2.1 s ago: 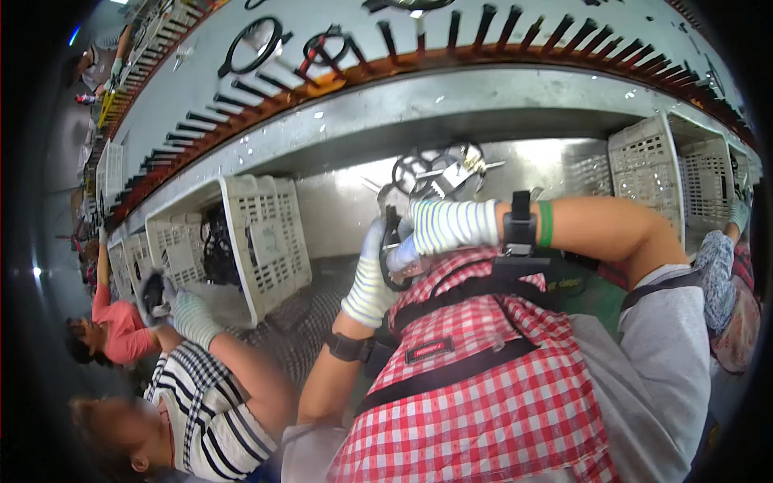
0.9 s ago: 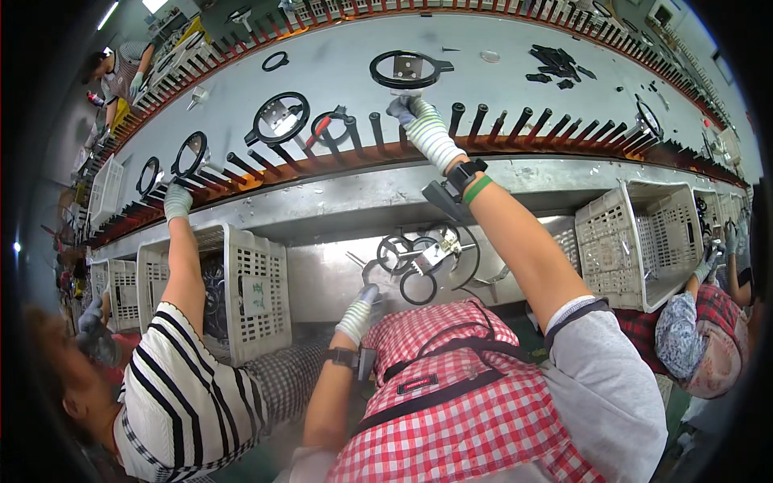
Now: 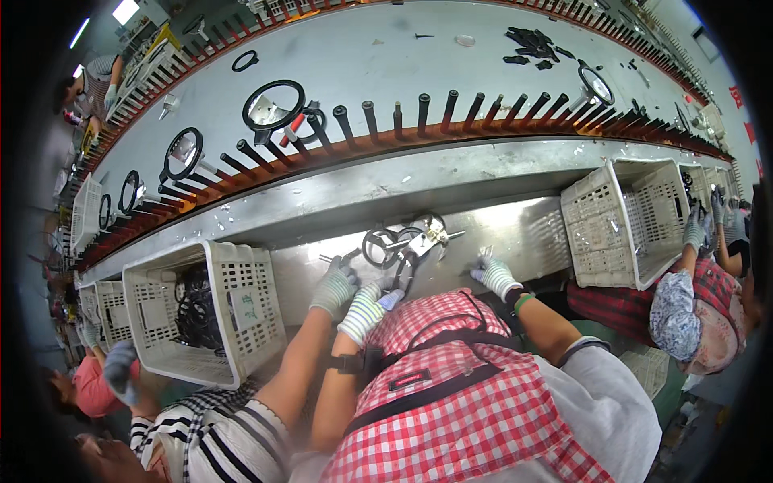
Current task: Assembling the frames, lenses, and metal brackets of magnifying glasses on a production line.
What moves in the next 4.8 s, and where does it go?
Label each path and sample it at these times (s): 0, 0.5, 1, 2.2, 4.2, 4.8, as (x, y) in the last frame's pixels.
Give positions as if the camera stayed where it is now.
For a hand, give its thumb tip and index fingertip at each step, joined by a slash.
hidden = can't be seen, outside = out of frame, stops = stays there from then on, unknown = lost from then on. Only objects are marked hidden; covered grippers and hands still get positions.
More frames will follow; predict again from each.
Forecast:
black magnifier frame with lens: (400, 280) (421, 287) (400, 330) (363, 295) (412, 76) (412, 76)
metal bracket: (486, 256) (440, 230) (426, 303) (386, 288) (416, 84) hidden
left hand: (402, 297)/(398, 288) (388, 314)/(394, 308) (367, 308)/(418, 302) (340, 272)/(375, 265) (349, 279)/(356, 273) (372, 253)/(371, 250)
right hand: (476, 274)/(479, 264) (446, 265)/(439, 246) (429, 306)/(411, 287) (407, 313)/(406, 306) (421, 198)/(418, 186) (451, 234)/(442, 228)

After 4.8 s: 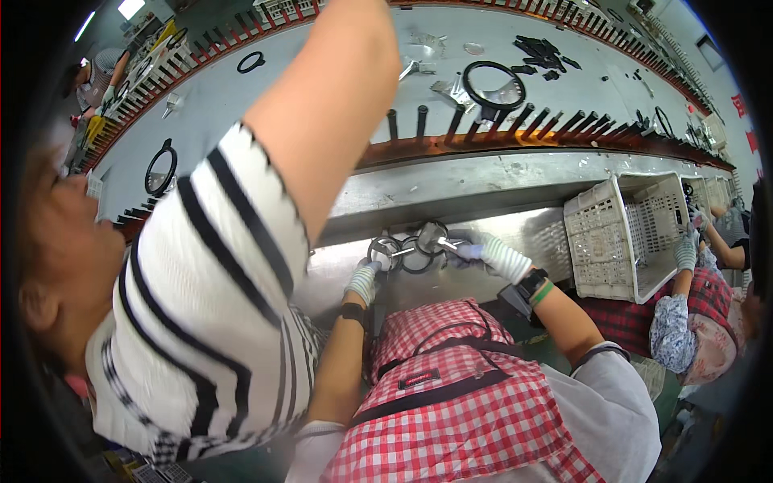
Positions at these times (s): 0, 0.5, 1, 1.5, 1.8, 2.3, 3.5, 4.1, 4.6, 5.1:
black magnifier frame with lens: (384, 252) (395, 244) (424, 306) (398, 312) (407, 317) hidden (461, 305) (437, 295) (578, 112) (125, 171)
metal bracket: (435, 239) (473, 231) (462, 267) (472, 254) (461, 300) (457, 321) (480, 307) (471, 302) (578, 118) (127, 175)
left hand: (380, 258)/(379, 254) (405, 256)/(398, 246) (401, 302)/(412, 287) (354, 284)/(407, 273) (354, 294)/(405, 271) (386, 293)/(410, 284) (428, 268)/(449, 268) (408, 256)/(413, 257) (445, 256)/(434, 263) (431, 258)/(424, 255)
right hand: (463, 247)/(454, 240) (460, 243)/(455, 233) (445, 263)/(435, 253) (461, 272)/(454, 228) (462, 314)/(443, 256) (489, 344)/(474, 323) (456, 313)/(457, 309) (462, 294)/(455, 279) (472, 115)/(476, 102) (386, 2)/(389, 3)

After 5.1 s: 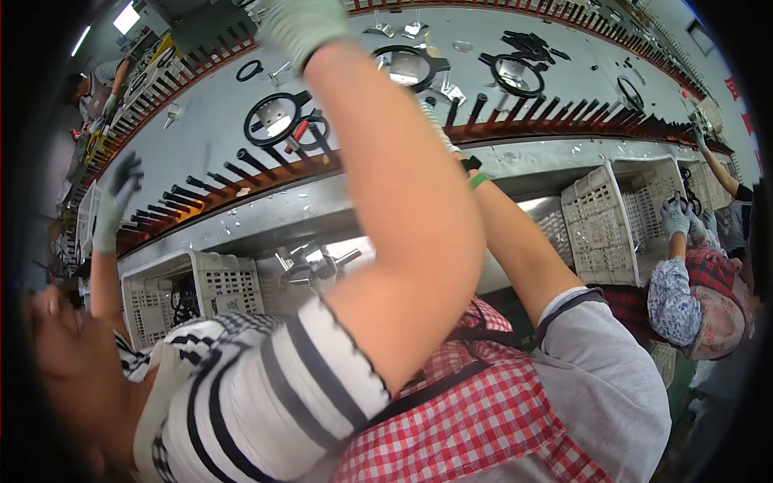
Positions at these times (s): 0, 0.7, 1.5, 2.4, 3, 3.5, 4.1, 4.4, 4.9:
black magnifier frame with lens: (366, 279) (366, 279) (366, 279) (361, 305) (377, 313) (386, 315) (294, 323) (284, 326) (283, 361)
metal bracket: hidden hidden hidden hidden hidden (409, 291) (352, 266) (349, 260) (401, 332)
left hand: (378, 273)/(377, 274) (370, 283)/(377, 285) (376, 294)/(377, 283) (360, 295)/(343, 288) (371, 306)/(360, 304) (390, 317)/(389, 317) (317, 317)/(347, 306) (287, 325)/(321, 292) (275, 342)/(311, 323)
right hand: (260, 64)/(264, 63) (247, 164)/(247, 160) (411, 270)/(410, 265) (391, 282)/(389, 267) (378, 297)/(377, 289) (394, 296)/(390, 288) (344, 298)/(335, 280) (331, 298)/(326, 280) (398, 366)/(379, 352)

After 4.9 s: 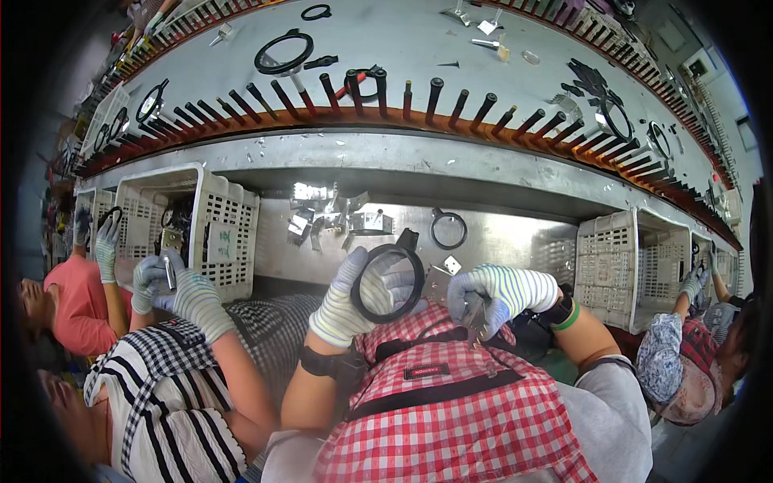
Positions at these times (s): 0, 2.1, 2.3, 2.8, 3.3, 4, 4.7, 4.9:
black magnifier frame with lens: (388, 283) (703, 153) (674, 142) (578, 75) (530, 39) stops
metal bracket: (465, 302) (715, 129) (674, 142) (579, 79) (512, 49) stops
black magnifier frame with lens: (448, 229) (448, 229) (448, 229) (448, 229) (444, 234) (404, 286) (432, 298) (430, 314)
metal bracket: (447, 268) (447, 268) (447, 268) (447, 268) (447, 268) (450, 260) (454, 260) (497, 273)
left hand: (356, 248)/(405, 248) (391, 216)/(408, 198) (408, 220)/(414, 210) (357, 250)/(364, 243) (400, 239)/(400, 239) (416, 279)/(414, 259) (425, 277)/(452, 271) (458, 332)/(469, 303)
right hand: (476, 338)/(460, 315) (588, 178)/(586, 159) (609, 127)/(608, 122) (534, 110)/(538, 105) (463, 227)/(467, 223) (452, 261)/(462, 250) (498, 306)/(487, 293) (528, 316)/(535, 266)

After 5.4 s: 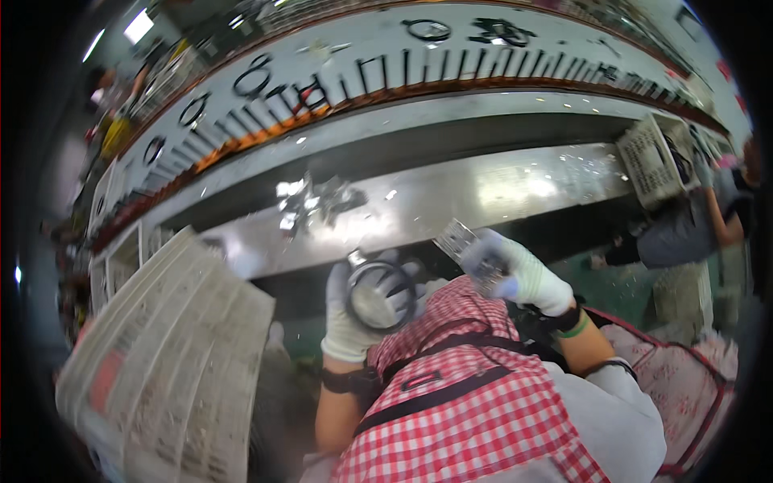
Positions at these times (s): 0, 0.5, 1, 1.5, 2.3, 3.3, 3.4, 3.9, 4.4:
black magnifier frame with lens: (382, 296) (322, 305) (326, 309) (312, 301) (293, 229) (344, 98) stops
metal bracket: (465, 248) (355, 287) (351, 295) (320, 301) (305, 228) (347, 101) stops
metal bracket with stem: hidden hidden hidden hidden hidden (224, 239) (224, 239) (239, 252) (225, 222)
left hand: (327, 271)/(389, 259) (274, 270)/(318, 265) (284, 272)/(323, 273) (277, 269)/(306, 272) (243, 270)/(256, 258) (249, 272)/(264, 274) (252, 267)/(265, 271) (240, 264)/(238, 261) (231, 247)/(234, 245)
right hand: (473, 301)/(465, 274) (359, 305)/(357, 290) (349, 308)/(350, 300) (296, 307)/(316, 303) (300, 218)/(300, 215) (304, 147)/(310, 138) (300, 165)/(304, 161) (257, 241)/(263, 246) (244, 247)/(251, 245)

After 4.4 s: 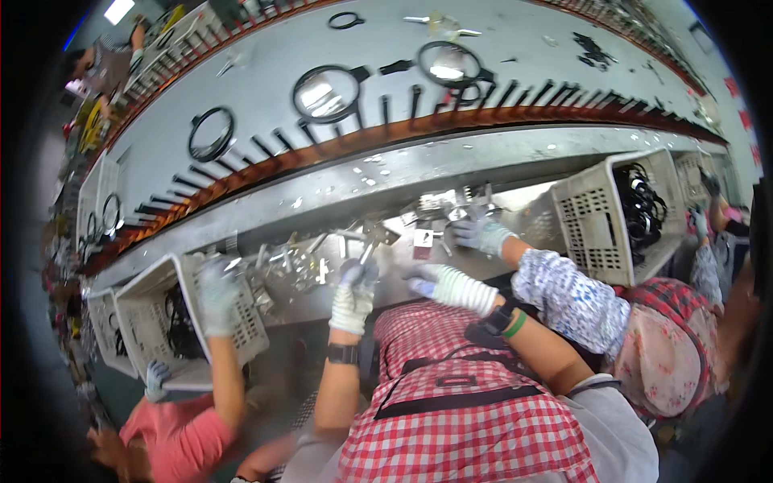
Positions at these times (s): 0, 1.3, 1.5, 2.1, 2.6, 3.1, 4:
bunch of metal brackets: (441, 220) (431, 235) (395, 238) (534, 154) hidden hidden hidden
left hand: (353, 269)/(354, 264) (394, 227)/(395, 235) (387, 244)/(388, 241) (526, 192)/(520, 183) (617, 167)/(611, 164) (630, 118)/(627, 112) (474, 236)/(468, 239)
right hand: (412, 283)/(406, 271) (441, 226)/(439, 237) (407, 226)/(401, 232) (566, 170)/(565, 165) (588, 196)/(593, 194) (592, 193)/(596, 193) (538, 158)/(527, 162)

